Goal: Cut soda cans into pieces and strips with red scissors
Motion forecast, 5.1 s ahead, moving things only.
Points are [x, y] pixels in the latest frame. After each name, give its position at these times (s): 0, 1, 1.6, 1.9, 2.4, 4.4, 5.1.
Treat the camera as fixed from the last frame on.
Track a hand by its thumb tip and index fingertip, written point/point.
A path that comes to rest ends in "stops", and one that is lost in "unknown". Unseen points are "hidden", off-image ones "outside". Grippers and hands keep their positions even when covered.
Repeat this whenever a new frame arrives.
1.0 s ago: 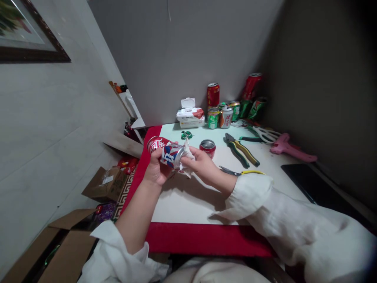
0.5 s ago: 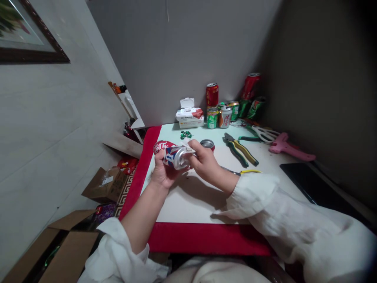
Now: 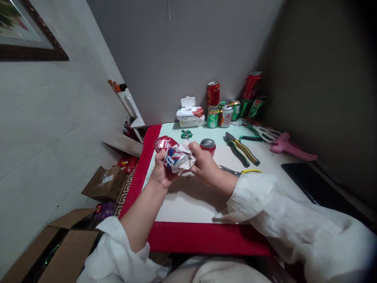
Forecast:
red cola can with blue and white print: [171, 153] [170, 152] [172, 156] [169, 154] [160, 150] hidden hidden
white wet wipe: [186, 160] [188, 166] [188, 168] [187, 165] [183, 152] [175, 157] [170, 160]
right hand: [183, 164]/[184, 153] [183, 146]/[177, 149] [185, 147]/[181, 151] [186, 146]/[183, 154] [178, 158]/[175, 147] [182, 170]/[171, 161] [179, 174]/[171, 164]

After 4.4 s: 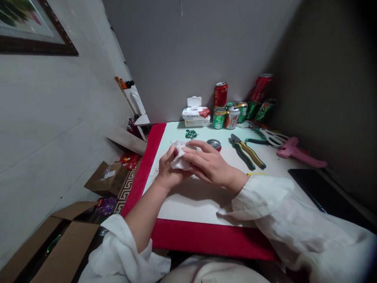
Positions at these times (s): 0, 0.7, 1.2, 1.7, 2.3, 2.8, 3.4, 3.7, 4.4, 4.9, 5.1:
white wet wipe: [181, 156] [177, 158] [184, 151] [185, 152] [182, 155] [188, 151] [183, 149] [184, 156] [191, 147] [188, 148] [186, 152]
right hand: [188, 169]/[178, 159] [186, 172]/[177, 163] [192, 161]/[186, 149] [192, 157]/[190, 157] [190, 161]/[186, 164] [187, 158]/[180, 144] [185, 166]/[176, 146] [180, 175]/[178, 149] [189, 157]/[180, 151] [182, 170]/[173, 153] [183, 172]/[172, 155]

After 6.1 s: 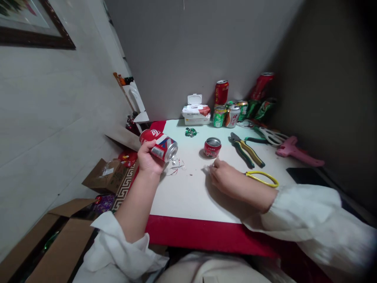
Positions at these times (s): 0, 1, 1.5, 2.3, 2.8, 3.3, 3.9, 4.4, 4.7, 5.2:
red cola can with blue and white print: [159, 145] [167, 148] [183, 155] [209, 160] [199, 156] [189, 154] [206, 171] [217, 161] [207, 161] [189, 154]
white wet wipe: [209, 167] [214, 154] [233, 154] [235, 152] stops
scissors with red and yellow handles: [253, 175] [253, 175] [253, 175] [253, 175] [250, 177] [259, 178] [247, 145] [244, 150] [238, 150] [234, 164]
left hand: [156, 140]/[159, 135] [166, 144]/[167, 140] [188, 154]/[184, 146] [215, 180]/[215, 165] [206, 167]/[203, 160] [189, 164]/[195, 152] [193, 180]/[214, 177] [219, 181]/[208, 155] [214, 177]/[199, 153] [196, 166]/[190, 155]
right hand: [211, 173]/[211, 178] [216, 151]/[216, 152] [231, 157]/[233, 154] [206, 173]/[204, 158] [255, 184]/[253, 184] [257, 184]/[260, 180] [226, 174]/[220, 155] [221, 157]/[231, 153] [220, 158]/[223, 156] [224, 180]/[236, 173]

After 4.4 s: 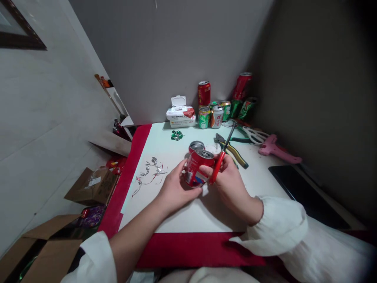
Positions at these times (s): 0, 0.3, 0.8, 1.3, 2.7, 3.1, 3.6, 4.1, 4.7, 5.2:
red cola can with blue and white print: [199, 167] [189, 169] [169, 162] [176, 166] [177, 170] [178, 171] [180, 173] [183, 177] [178, 178] [179, 178]
scissors with red and yellow handles: [220, 159] [212, 160] [213, 172] [211, 179] [219, 184] [217, 183] [218, 184] [221, 186] [210, 186] [213, 187]
left hand: [202, 189]/[191, 161] [197, 184]/[181, 159] [177, 175]/[172, 162] [183, 182]/[180, 164] [173, 187]/[187, 166] [176, 187]/[186, 166] [176, 189]/[187, 171] [182, 190]/[190, 177] [177, 178]/[189, 178] [181, 180]/[187, 178]
right hand: [200, 165]/[213, 158] [198, 168]/[204, 163] [206, 188]/[218, 179] [204, 196]/[217, 190] [205, 199]/[223, 195] [205, 199]/[222, 196] [206, 195]/[224, 195] [212, 196]/[227, 198] [205, 202]/[214, 197] [205, 200]/[222, 200]

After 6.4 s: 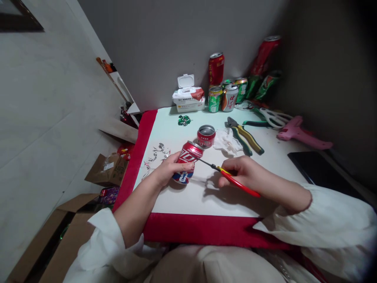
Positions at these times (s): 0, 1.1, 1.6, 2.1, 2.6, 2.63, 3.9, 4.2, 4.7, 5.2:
left hand: [195, 165]/[191, 162] [195, 165]/[191, 162] [197, 167]/[193, 160] [192, 170]/[190, 163] [196, 174]/[190, 165] [196, 174]/[191, 165] [198, 173]/[191, 160] [198, 172]/[191, 159] [193, 170]/[192, 161] [198, 172]/[193, 164]

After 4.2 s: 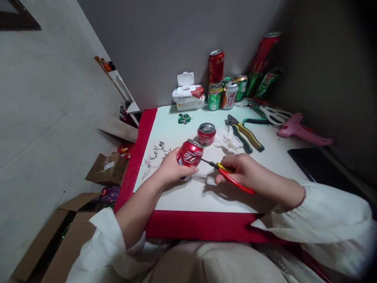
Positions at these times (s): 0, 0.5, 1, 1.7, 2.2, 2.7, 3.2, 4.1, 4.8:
left hand: [199, 170]/[191, 157] [194, 167]/[193, 159] [199, 170]/[194, 161] [199, 169]/[193, 160] [199, 169]/[194, 160] [197, 168]/[191, 156] [197, 168]/[192, 159] [198, 169]/[191, 156] [187, 156]/[190, 146]

